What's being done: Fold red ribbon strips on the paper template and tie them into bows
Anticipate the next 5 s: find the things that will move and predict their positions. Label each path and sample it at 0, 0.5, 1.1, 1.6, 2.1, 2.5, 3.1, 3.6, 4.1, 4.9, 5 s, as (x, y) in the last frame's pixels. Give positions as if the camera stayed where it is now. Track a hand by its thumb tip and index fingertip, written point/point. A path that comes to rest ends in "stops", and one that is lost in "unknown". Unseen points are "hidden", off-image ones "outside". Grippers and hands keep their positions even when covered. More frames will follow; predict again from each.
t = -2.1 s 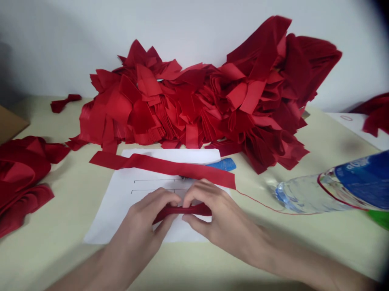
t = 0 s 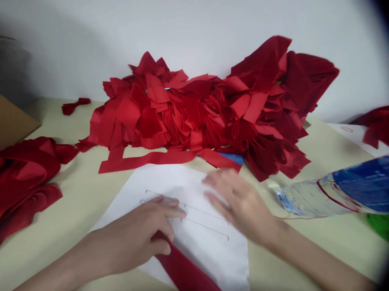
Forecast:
folded dark red ribbon: (173, 260) (189, 221) (191, 219) (191, 214) (190, 215) (191, 215) (195, 215) (197, 217) (196, 216) (194, 215) (193, 215)
white paper template: (176, 220) (187, 223) stops
left hand: (163, 239)/(166, 255) (180, 209)/(182, 225) (151, 194)/(155, 191) (169, 220)/(183, 212) (183, 226)/(183, 210) (192, 239)/(191, 210) (193, 238)/(191, 218) (192, 214)/(190, 226) (192, 214)/(192, 228) (188, 206)/(193, 213) (188, 207)/(190, 216)
right hand: (210, 191)/(203, 178) (197, 219)/(191, 209) (201, 208)/(202, 219) (202, 206)/(202, 215) (203, 206)/(203, 216) (203, 207)/(202, 215) (229, 201)/(226, 206) (239, 215)/(236, 218) (246, 225)/(239, 224) (200, 229)/(197, 233) (198, 228)/(194, 232)

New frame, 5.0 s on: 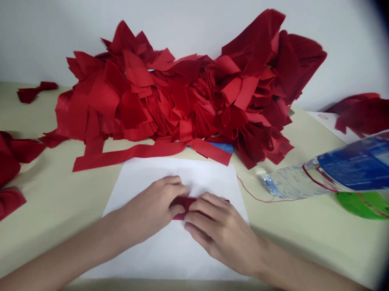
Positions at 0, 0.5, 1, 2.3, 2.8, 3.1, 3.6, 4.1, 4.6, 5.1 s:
folded dark red ribbon: (184, 208) (183, 209) (185, 209) (187, 207) (189, 209) (190, 210) (190, 210) (190, 211) stops
left hand: (179, 200)/(181, 209) (175, 194)/(180, 204) (176, 197)/(178, 203) (181, 196)/(185, 205) (184, 198)/(185, 211) (184, 201)/(184, 216) (177, 212)/(180, 223) (174, 222)/(181, 228) (179, 223)/(182, 230) (176, 226)/(181, 233)
right hand: (189, 221)/(185, 225) (190, 225)/(188, 229) (195, 206)/(189, 209) (195, 199)/(195, 205) (194, 201)/(195, 208) (197, 205)/(197, 214) (201, 213)/(193, 213) (201, 225)/(195, 222) (202, 233)/(194, 228) (201, 228)/(196, 231)

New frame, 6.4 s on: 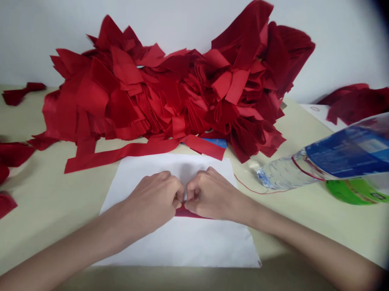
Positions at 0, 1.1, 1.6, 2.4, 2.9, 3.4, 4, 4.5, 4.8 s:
left hand: (170, 198)/(172, 210) (161, 214)/(172, 215) (166, 212)/(173, 215) (167, 211)/(180, 210) (170, 216)/(174, 216) (174, 195)/(185, 198) (180, 195)/(183, 205) (181, 192)/(181, 201) (180, 190)/(181, 203)
right hand: (196, 199)/(194, 209) (188, 206)/(187, 211) (189, 205)/(189, 211) (193, 207)/(192, 208) (194, 209)/(191, 206) (200, 212)/(193, 210) (209, 233)/(197, 226) (224, 238)/(210, 230) (226, 212)/(218, 208)

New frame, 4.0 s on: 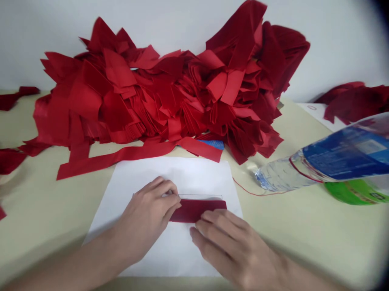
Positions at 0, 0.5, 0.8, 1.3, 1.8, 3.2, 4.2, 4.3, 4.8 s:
left hand: (175, 199)/(179, 210) (177, 196)/(177, 205) (176, 194)/(177, 208) (172, 193)/(176, 206) (174, 195)/(178, 204) (172, 202)/(179, 214) (174, 197)/(176, 202) (173, 196)/(176, 202) (167, 207)/(178, 213)
right hand: (204, 240)/(193, 232) (220, 245)/(206, 236) (222, 217)/(214, 213) (184, 201)/(181, 202) (184, 199)/(183, 206) (189, 206)/(182, 213) (188, 198)/(185, 201) (188, 197)/(183, 198) (189, 214)/(187, 214)

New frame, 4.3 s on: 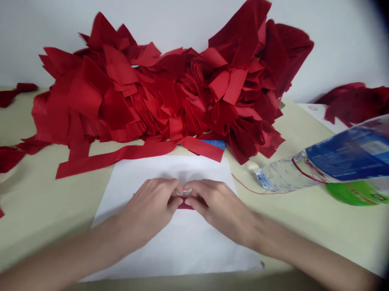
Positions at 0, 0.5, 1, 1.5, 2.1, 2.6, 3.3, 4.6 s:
folded dark red ribbon: (184, 203) (181, 202) (181, 203) (181, 202) (180, 220) (177, 211) (179, 212) (185, 200)
left hand: (175, 196)/(178, 202) (169, 207)/(180, 213) (168, 212)/(175, 220) (177, 210)/(174, 219) (172, 214)/(169, 230) (169, 208)/(168, 218) (166, 225)/(169, 229) (173, 203)/(176, 214)
right hand: (189, 197)/(185, 198) (191, 214)/(189, 214) (191, 211)/(191, 213) (188, 207)/(191, 208) (188, 217)/(186, 223) (183, 204)/(189, 208) (188, 221)/(188, 217) (187, 203)/(189, 205)

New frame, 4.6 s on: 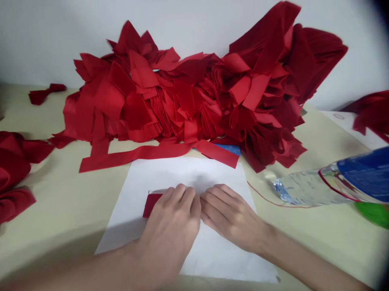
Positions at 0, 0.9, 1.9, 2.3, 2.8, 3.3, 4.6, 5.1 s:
folded dark red ribbon: (199, 205) (191, 198) (197, 200) (196, 199) (196, 192) (203, 202) (199, 200) (207, 203)
thin red thread: (267, 200) (267, 200) hidden hidden (253, 179) (237, 200) (205, 203) (208, 202)
left hand: (187, 207)/(189, 219) (186, 196)/(186, 208) (192, 197)/(190, 211) (191, 198)/(192, 207) (199, 190)/(190, 201) (207, 204)/(209, 207) (203, 198)/(209, 199) (208, 199)/(213, 202)
right hand: (201, 209)/(202, 211) (211, 219)/(206, 187) (238, 196)/(238, 190) (257, 177)/(250, 176) (259, 181)/(257, 185) (242, 199)/(247, 208) (206, 205)/(206, 204) (212, 201)/(213, 211)

